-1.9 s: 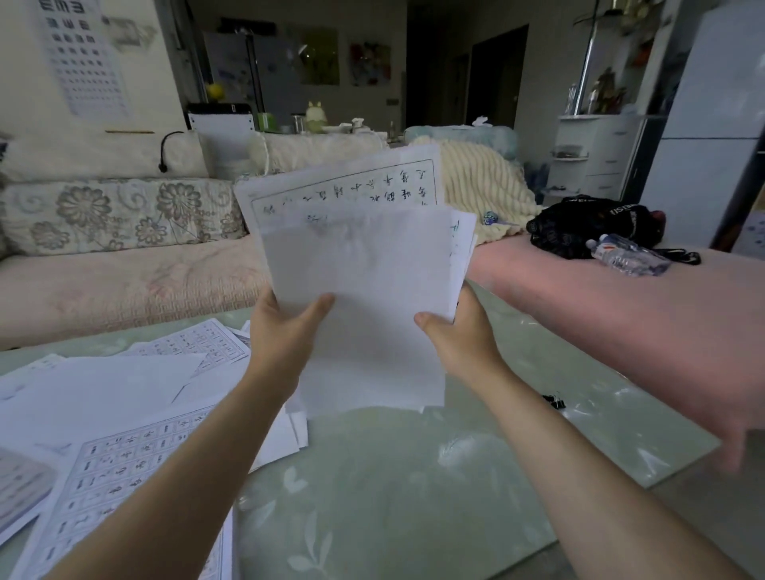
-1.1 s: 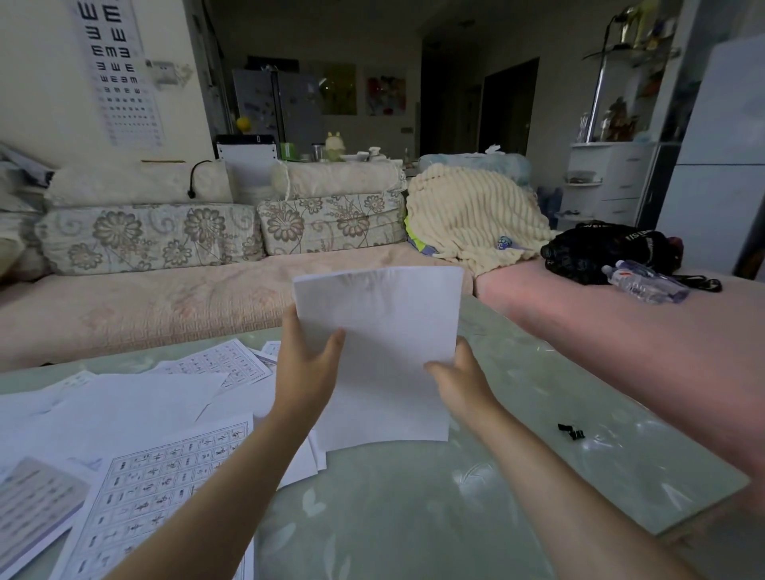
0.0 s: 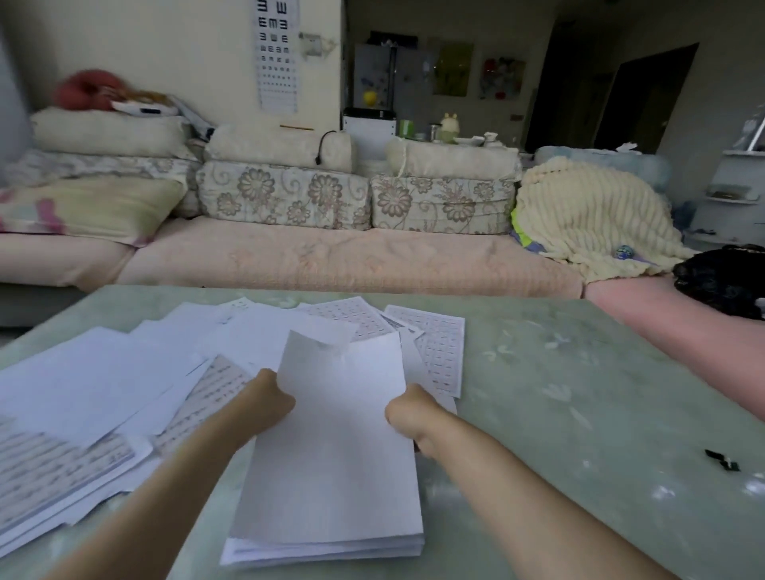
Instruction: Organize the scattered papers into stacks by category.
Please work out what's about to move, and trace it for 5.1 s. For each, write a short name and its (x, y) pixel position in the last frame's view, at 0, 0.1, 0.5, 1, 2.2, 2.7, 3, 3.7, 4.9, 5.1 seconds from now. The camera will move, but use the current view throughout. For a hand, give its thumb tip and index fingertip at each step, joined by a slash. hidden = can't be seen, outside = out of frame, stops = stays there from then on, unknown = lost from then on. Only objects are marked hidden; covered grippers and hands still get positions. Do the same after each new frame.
stack of white papers with blank top: (335, 440) (325, 453) (328, 459) (334, 461) (366, 351) (355, 348) (429, 402) (552, 444) (556, 427) (556, 427)
few blank white sheets: (416, 371) (416, 371) (416, 371) (416, 371) (416, 371) (416, 371) (416, 371) (416, 371) (365, 377) (365, 372)
left hand: (282, 400)/(276, 392) (272, 417)/(266, 406) (282, 422)/(272, 413) (289, 445)/(268, 422) (317, 331)/(298, 312) (305, 341)/(292, 334) (370, 366)/(363, 361) (521, 421)/(481, 386) (358, 423)/(348, 408) (354, 419)/(351, 408)
right hand: (388, 416)/(388, 406) (381, 422)/(388, 413) (373, 421)/(382, 416) (392, 432)/(392, 424) (406, 346)/(419, 318) (410, 349)/(411, 328) (476, 370)/(476, 350) (564, 428)/(603, 393) (382, 432)/(378, 394) (381, 401)/(387, 408)

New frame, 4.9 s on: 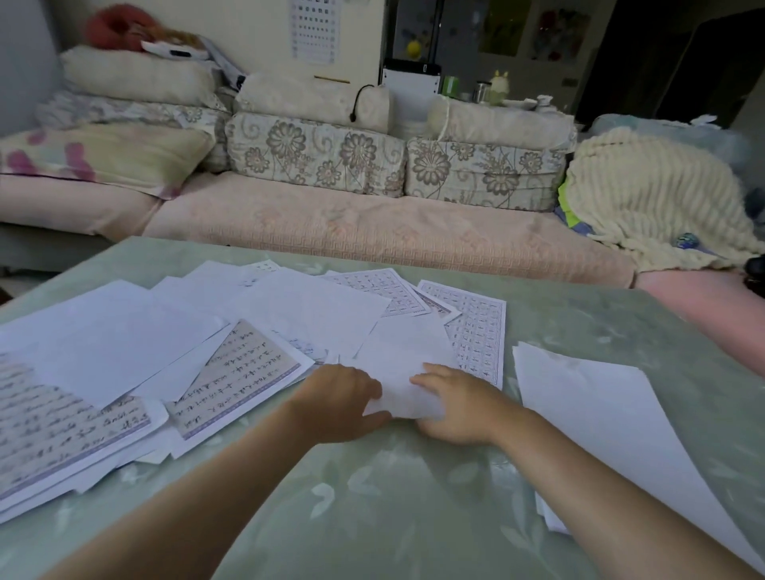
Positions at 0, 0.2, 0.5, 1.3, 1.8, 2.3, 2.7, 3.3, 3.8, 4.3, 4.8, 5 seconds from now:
few blank white sheets: (400, 361) (403, 357) (415, 372) (398, 406) (397, 422) (399, 440) (418, 416) (444, 298) (439, 309) (569, 413) (628, 455) (623, 452)
blank white sheet: (311, 313) (311, 313) (311, 313) (311, 306) (355, 332) (388, 383) (414, 381) (424, 296) (425, 306) (546, 408) (613, 452) (613, 450)
left hand: (391, 413)/(378, 392) (387, 408)/(381, 394) (355, 396)/(366, 399) (370, 363)/(359, 330) (357, 365)/(371, 362) (346, 373)/(350, 358) (361, 349)/(311, 343) (379, 289)/(370, 255) (369, 311)/(369, 290) (481, 367)/(485, 365) (563, 422)/(535, 408) (554, 413)/(530, 396)
right hand: (415, 423)/(411, 379) (419, 391)/(421, 397) (461, 345)/(454, 368) (435, 405)/(445, 391) (450, 371)/(444, 378) (441, 400)/(440, 386) (466, 391)/(462, 370) (486, 328)/(500, 293) (481, 335)/(479, 315) (609, 401)/(594, 386) (666, 444)/(667, 437) (659, 444)/(663, 431)

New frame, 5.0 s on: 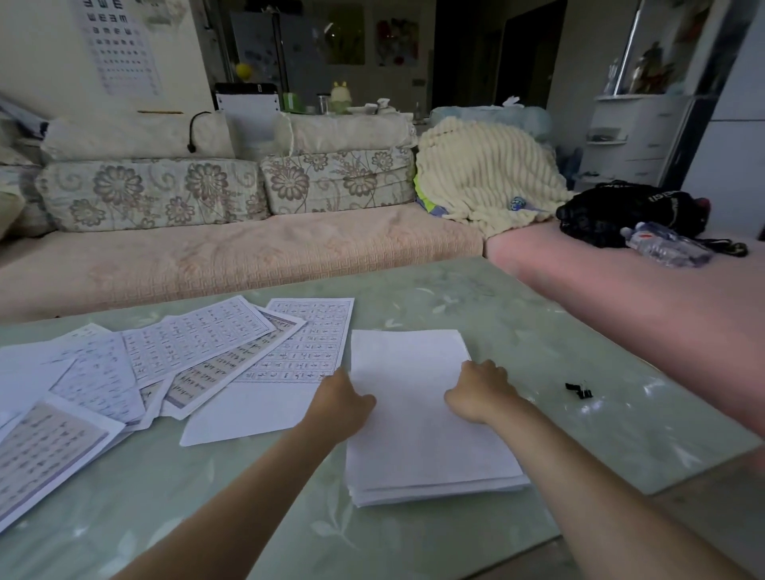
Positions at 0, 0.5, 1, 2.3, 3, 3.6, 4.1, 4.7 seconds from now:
few blank white sheets: (421, 410) (414, 396) stops
blank white sheet: (421, 410) (414, 396) stops
bunch of calligraphy practice sheets: (239, 365) (239, 365) (250, 363) (246, 380) (246, 425) (274, 414) (265, 327) (237, 338)
left hand: (369, 395)/(354, 385) (232, 390)/(221, 360) (177, 388)/(171, 403) (197, 436)/(209, 414) (186, 457)/(213, 443) (177, 399)/(152, 392) (172, 325)/(170, 314) (145, 316)/(120, 301)
right hand: (458, 390)/(467, 377) (257, 401)/(273, 362) (235, 418)/(246, 388) (243, 422)/(243, 397) (277, 411)/(274, 402) (295, 403)/(295, 384) (296, 335)/(291, 312) (271, 323)/(274, 300)

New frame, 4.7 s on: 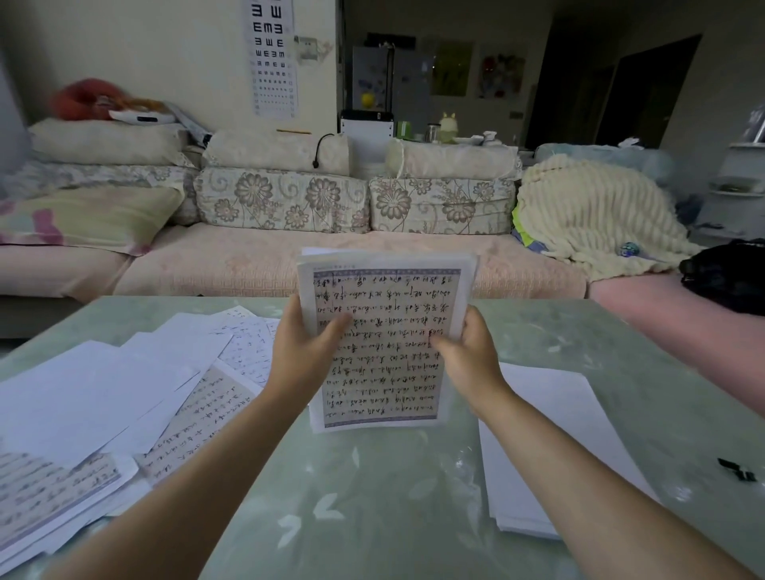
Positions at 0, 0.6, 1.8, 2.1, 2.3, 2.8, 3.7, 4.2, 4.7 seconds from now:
bunch of calligraphy practice sheets: (385, 343) (436, 373) (540, 454) (542, 411) stops
purple-bordered handwritten sheet: (197, 419) (197, 419) (197, 419) (197, 419) (197, 419) (189, 403) (276, 398) (310, 381) (312, 382)
printed grid worksheets: (306, 337) (306, 337) (306, 337) (306, 337) (306, 337) (325, 350) (335, 347) (381, 379) (385, 392)
left hand: (349, 313)/(330, 297) (385, 348)/(383, 338) (464, 386)/(440, 363) (330, 384)/(322, 355) (283, 406)/(265, 361) (242, 395)/(232, 407) (302, 366)/(315, 355) (310, 398)/(302, 362) (307, 396)/(294, 359)
right hand: (434, 336)/(439, 317) (486, 363)/(485, 348) (524, 392)/(526, 370) (375, 400)/(378, 376) (306, 390)/(321, 361) (287, 378)/(305, 360) (340, 374)/(347, 366) (295, 358)/(311, 326) (303, 363)/(317, 342)

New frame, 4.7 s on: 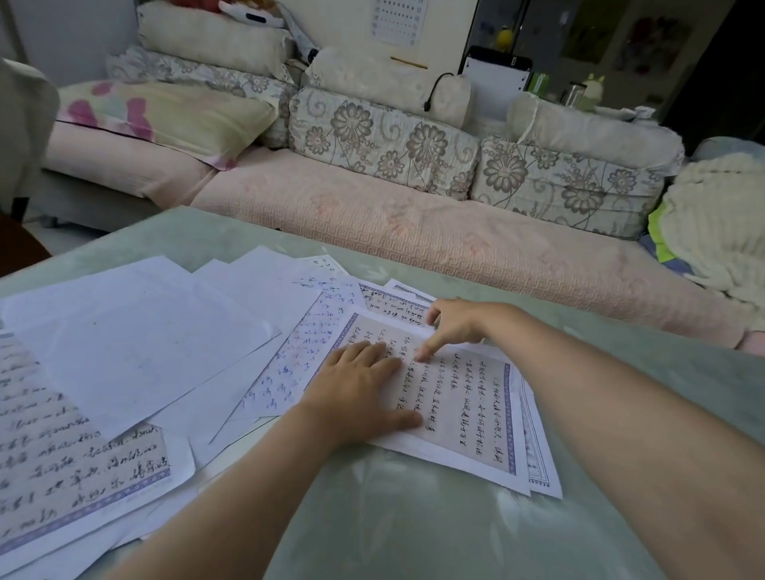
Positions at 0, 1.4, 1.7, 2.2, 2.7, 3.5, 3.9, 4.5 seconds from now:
purple-bordered handwritten sheet: (430, 395) (502, 477) (496, 488) (496, 488) hidden hidden hidden hidden
printed grid worksheets: (535, 442) outside outside outside hidden hidden hidden hidden
sheet with blue handwriting: (301, 349) (337, 360) (358, 320) (448, 471) (512, 513) (490, 441) stops
bunch of blank-backed white sheets: (134, 341) (134, 341) (134, 341) (134, 341) (134, 341) (121, 338) (213, 351) (215, 366)
purple-bordered sheets with large black script: (60, 448) (60, 448) (60, 448) (60, 448) (60, 448) (60, 448) (60, 448) (97, 450)
left hand: (422, 414)/(402, 351) (304, 445)/(309, 440) (331, 348)/(322, 355) (506, 509)/(485, 472) (482, 524)/(478, 445) (145, 395)/(140, 354) (137, 392)/(154, 398) (88, 343)/(40, 320)
right hand: (412, 359)/(426, 330) (373, 459)/(408, 395) (417, 407)/(418, 395) (541, 491)/(538, 473) (522, 509)/(509, 460) (185, 401)/(204, 336) (260, 317)/(268, 334) (201, 400)/(212, 352)

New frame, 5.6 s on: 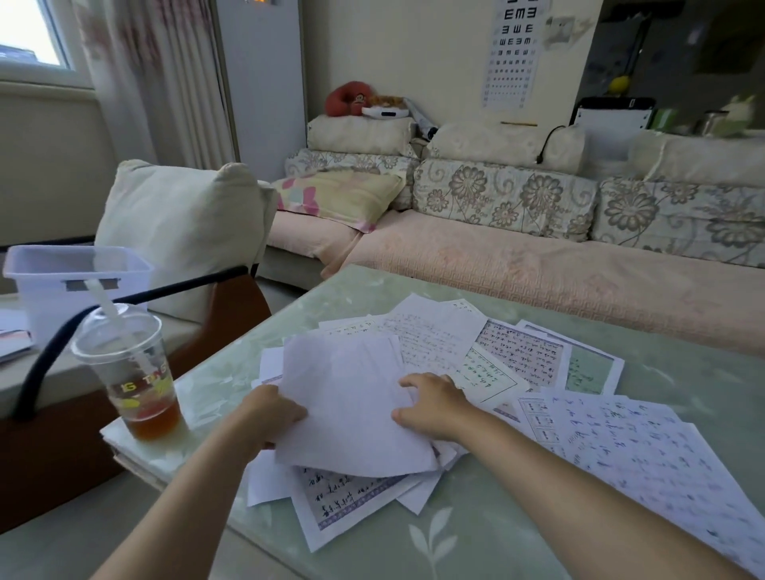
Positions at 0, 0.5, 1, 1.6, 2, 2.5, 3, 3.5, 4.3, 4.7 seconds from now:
bunch of blank-backed white sheets: (353, 404) (342, 414) (362, 414) (467, 398) (621, 473) (653, 534) (632, 526) (624, 530) (740, 404) (734, 410)
purple-bordered sheets with large black script: (341, 496) (348, 498) (353, 516) (438, 515) hidden hidden hidden hidden hidden hidden
left hand: (299, 408)/(291, 408) (293, 418)/(266, 422) (309, 416)/(309, 391) (420, 369)/(406, 358) (544, 402)/(540, 382) (596, 478)/(544, 405) (597, 482)/(551, 415) (580, 477)/(534, 411) (688, 354)/(655, 319) (691, 298)/(660, 293)
right hand: (394, 409)/(401, 378) (379, 419)/(417, 360) (428, 400)/(426, 387) (529, 398)/(521, 381) (687, 442)/(676, 429) (696, 490)/(705, 474) (680, 495)/(686, 489) (682, 513)/(684, 495) outside outside

